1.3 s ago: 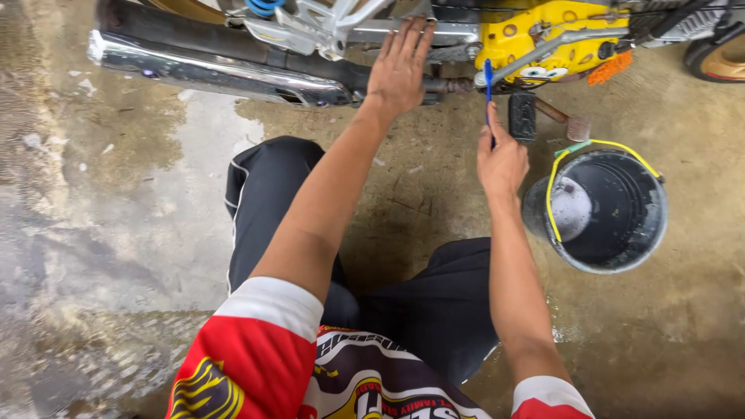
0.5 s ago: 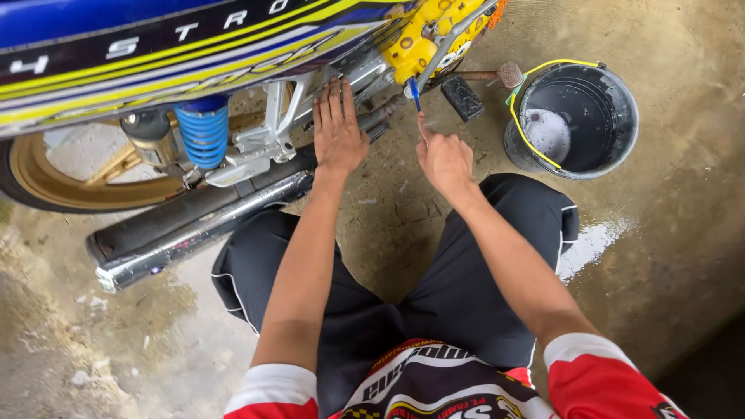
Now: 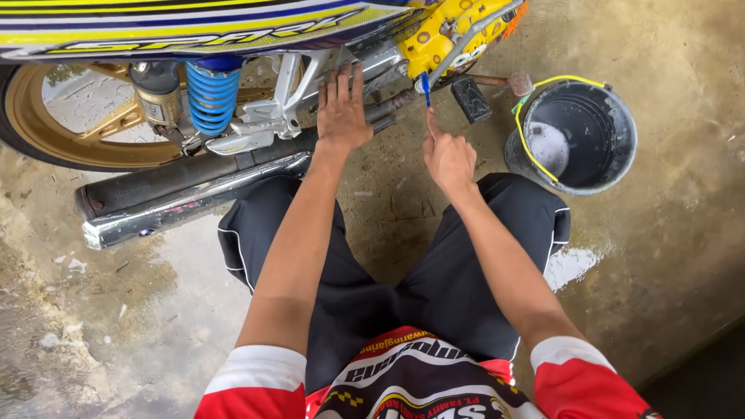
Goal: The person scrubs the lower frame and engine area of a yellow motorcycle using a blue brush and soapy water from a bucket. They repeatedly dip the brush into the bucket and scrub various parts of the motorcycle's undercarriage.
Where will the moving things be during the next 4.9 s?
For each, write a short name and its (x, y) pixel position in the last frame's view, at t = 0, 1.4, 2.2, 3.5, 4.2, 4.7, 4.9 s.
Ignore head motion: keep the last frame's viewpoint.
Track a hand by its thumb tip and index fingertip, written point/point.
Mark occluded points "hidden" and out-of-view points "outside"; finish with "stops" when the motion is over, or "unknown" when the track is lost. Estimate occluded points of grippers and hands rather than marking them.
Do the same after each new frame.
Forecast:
left hand: (360, 127)/(353, 62) (362, 113)/(349, 63) (365, 107)/(347, 68) (371, 117)/(349, 70) (354, 115)/(352, 69) (363, 116)/(352, 69) (365, 117)/(352, 68)

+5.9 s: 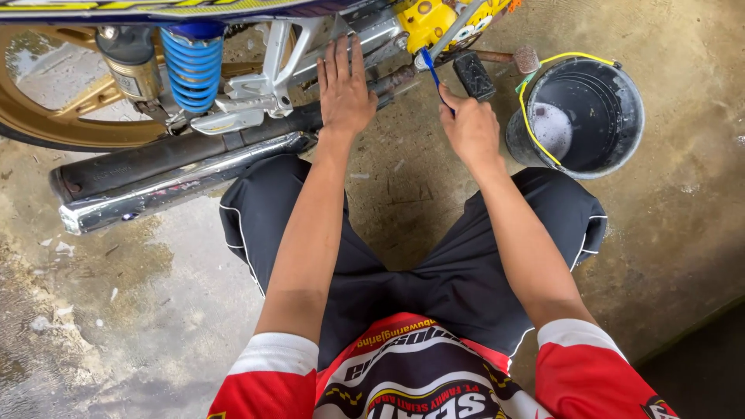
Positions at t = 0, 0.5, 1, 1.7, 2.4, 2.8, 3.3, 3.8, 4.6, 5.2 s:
blue toothbrush: (436, 79) (431, 73) (430, 72) (432, 85) (430, 83) (432, 75) (564, 111) (574, 128) (546, 132) (596, 98)
left hand: (369, 92)/(350, 39) (370, 93)/(350, 40) (370, 93)/(350, 40) (370, 95)/(351, 42) (369, 94)/(350, 41) (369, 92)/(351, 43) (498, 129)/(517, 96) (560, 137)/(556, 118) (556, 130)/(554, 116) (548, 123)/(565, 93)
right hand: (447, 110)/(444, 88) (440, 107)/(440, 87) (440, 108)/(439, 88) (451, 112)/(445, 95) (438, 115)/(441, 94) (441, 111)/(439, 89) (572, 137)/(568, 129) (587, 144)/(582, 136) (557, 137)/(558, 139) (605, 115)/(605, 110)

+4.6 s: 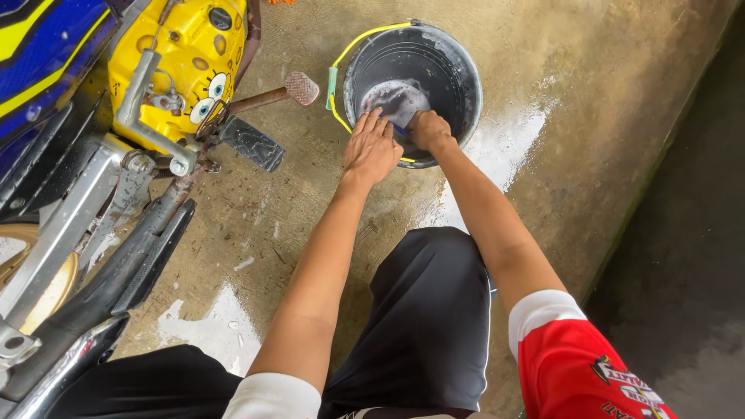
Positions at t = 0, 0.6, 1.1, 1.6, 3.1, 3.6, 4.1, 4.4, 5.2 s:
blue toothbrush: (400, 129) (411, 97) (278, 88) (232, 154) (210, 214) (193, 208) (202, 207) (207, 216) (208, 213)
left hand: (394, 144)/(388, 125) (372, 155)/(371, 117) (178, 130)/(123, 82) (171, 140)/(159, 111) (166, 236)/(121, 202) (174, 238)/(103, 207) (173, 241)/(106, 208) stops
right hand: (412, 130)/(416, 130) (428, 111)/(428, 103) (313, 112)/(302, 95) (258, 173)/(253, 158) (257, 229)/(229, 205) (241, 233)/(220, 209) (245, 232)/(233, 212) (248, 242)/(230, 220) (245, 238)/(224, 213)

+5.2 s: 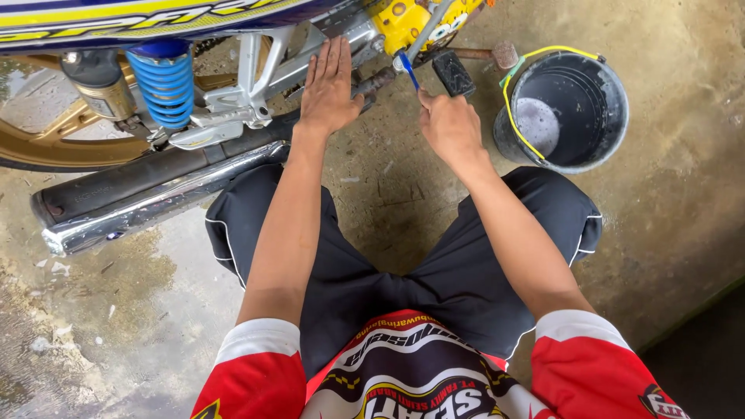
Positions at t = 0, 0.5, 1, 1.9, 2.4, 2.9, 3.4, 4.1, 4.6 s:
blue toothbrush: (414, 80) (413, 76) (414, 80) (405, 71) (407, 61) (411, 75) (409, 66) (412, 72) (410, 72)
left hand: (358, 96)/(341, 42) (359, 94)/(341, 42) (358, 94)/(342, 44) (502, 210)/(554, 151) (355, 89)/(342, 37) (353, 95)/(335, 40) stops

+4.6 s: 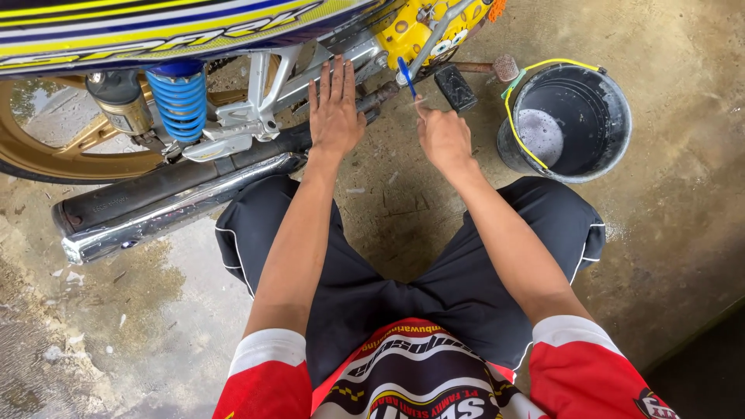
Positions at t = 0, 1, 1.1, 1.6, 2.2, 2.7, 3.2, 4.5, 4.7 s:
blue toothbrush: (412, 88) (415, 90) (413, 88) (416, 94) (410, 85) (415, 92) (416, 95) (412, 110) (418, 100)

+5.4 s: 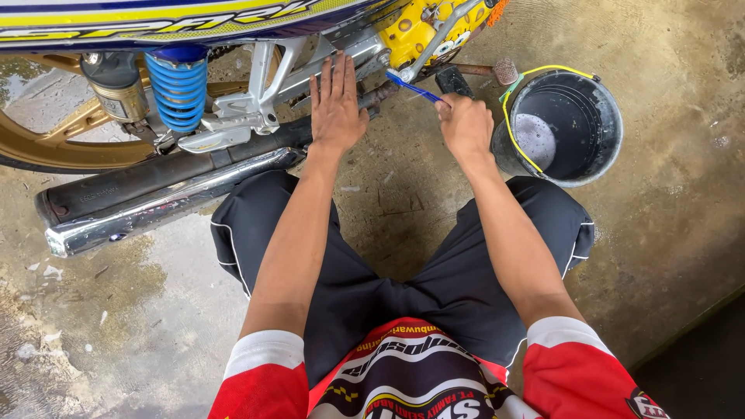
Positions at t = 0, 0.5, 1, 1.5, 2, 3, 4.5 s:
blue toothbrush: (419, 91) (420, 104) (422, 104) (417, 100) (417, 94) (418, 87) (414, 76)
right hand: (444, 107)/(441, 106) (439, 117)/(440, 128) (443, 123)/(449, 131) (434, 119)/(436, 132) (431, 115)/(435, 136) (433, 104)/(436, 132) (429, 84)/(432, 82)

